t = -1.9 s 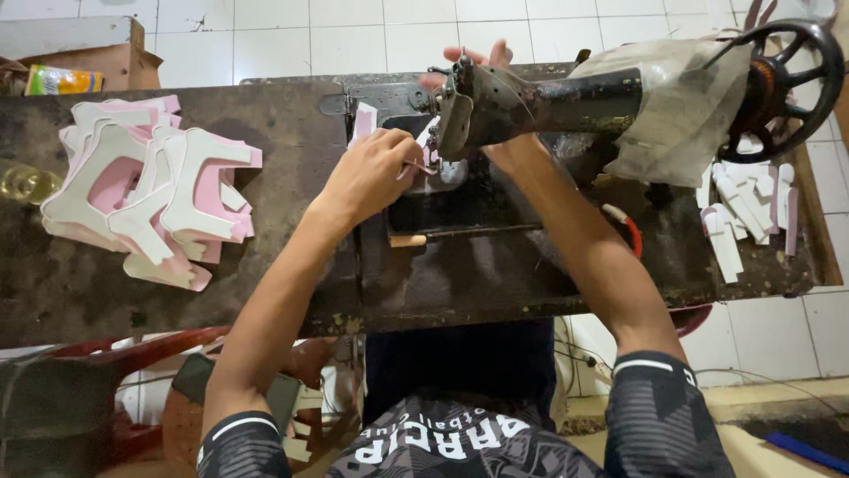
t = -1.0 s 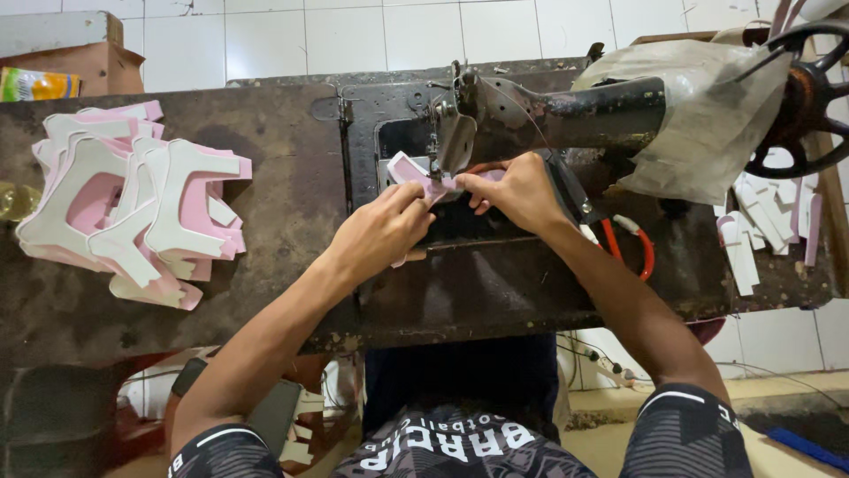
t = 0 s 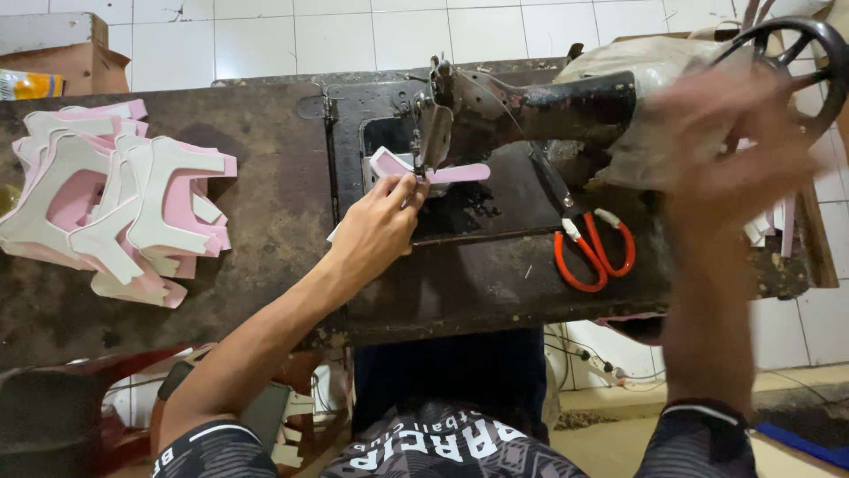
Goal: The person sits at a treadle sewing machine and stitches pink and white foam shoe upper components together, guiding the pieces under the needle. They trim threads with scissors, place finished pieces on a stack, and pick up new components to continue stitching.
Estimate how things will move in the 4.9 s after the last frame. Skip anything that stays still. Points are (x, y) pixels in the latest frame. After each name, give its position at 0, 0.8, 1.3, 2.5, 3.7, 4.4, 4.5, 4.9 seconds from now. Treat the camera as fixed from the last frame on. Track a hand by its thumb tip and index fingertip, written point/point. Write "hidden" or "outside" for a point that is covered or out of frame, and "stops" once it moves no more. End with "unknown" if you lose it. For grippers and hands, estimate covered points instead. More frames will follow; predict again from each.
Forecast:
pink and white foam shoe upper piece: (414, 178) (415, 174) (416, 175) (412, 169) (447, 212) stops
left hand: (405, 245)/(420, 184) (407, 212)/(412, 184) (409, 201)/(408, 186) (405, 188)/(404, 171) (417, 206)/(415, 195) stops
right hand: (656, 114)/(652, 108) (459, 151)/(450, 127) (453, 187)/(454, 178) (457, 166)/(458, 151) (457, 130)/(450, 98) (466, 138)/(465, 135) (466, 139)/(466, 139) (465, 137)/(460, 134)

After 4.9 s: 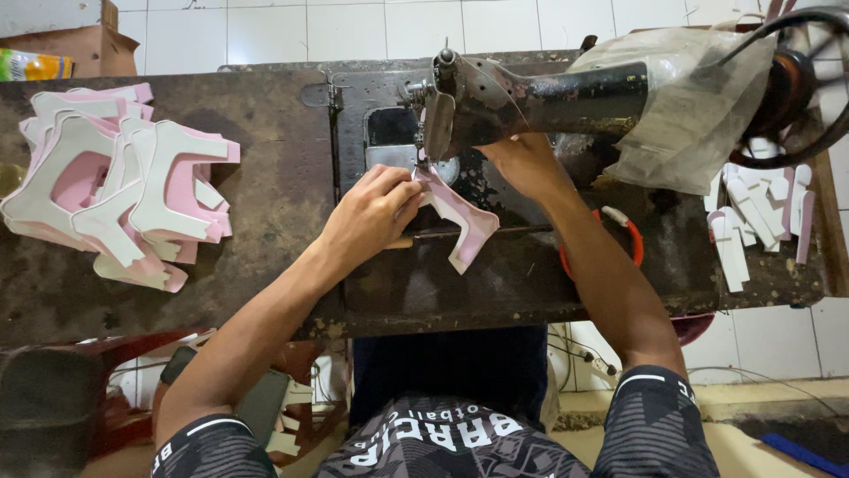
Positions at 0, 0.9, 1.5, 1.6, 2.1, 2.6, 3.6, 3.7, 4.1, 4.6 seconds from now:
pink and white foam shoe upper piece: (451, 208) (454, 196) (454, 189) (454, 189) (433, 177) (437, 177) (436, 168) stops
left hand: (419, 202)/(416, 191) (421, 190)/(414, 179) (420, 186)/(414, 177) (419, 186)/(414, 178) (433, 211)/(432, 198) (408, 178)/(404, 168) (405, 174)/(399, 172) (402, 173)/(396, 170) (401, 173)/(395, 172) (409, 171)/(398, 169)
right hand: (472, 130)/(468, 127) (467, 133)/(461, 122) (465, 133)/(460, 124) (465, 132)/(460, 125) (464, 128)/(477, 62) (466, 128)/(464, 119) (466, 134)/(463, 135) (465, 132)/(465, 135) (464, 129)/(457, 125) (464, 124)/(457, 118)

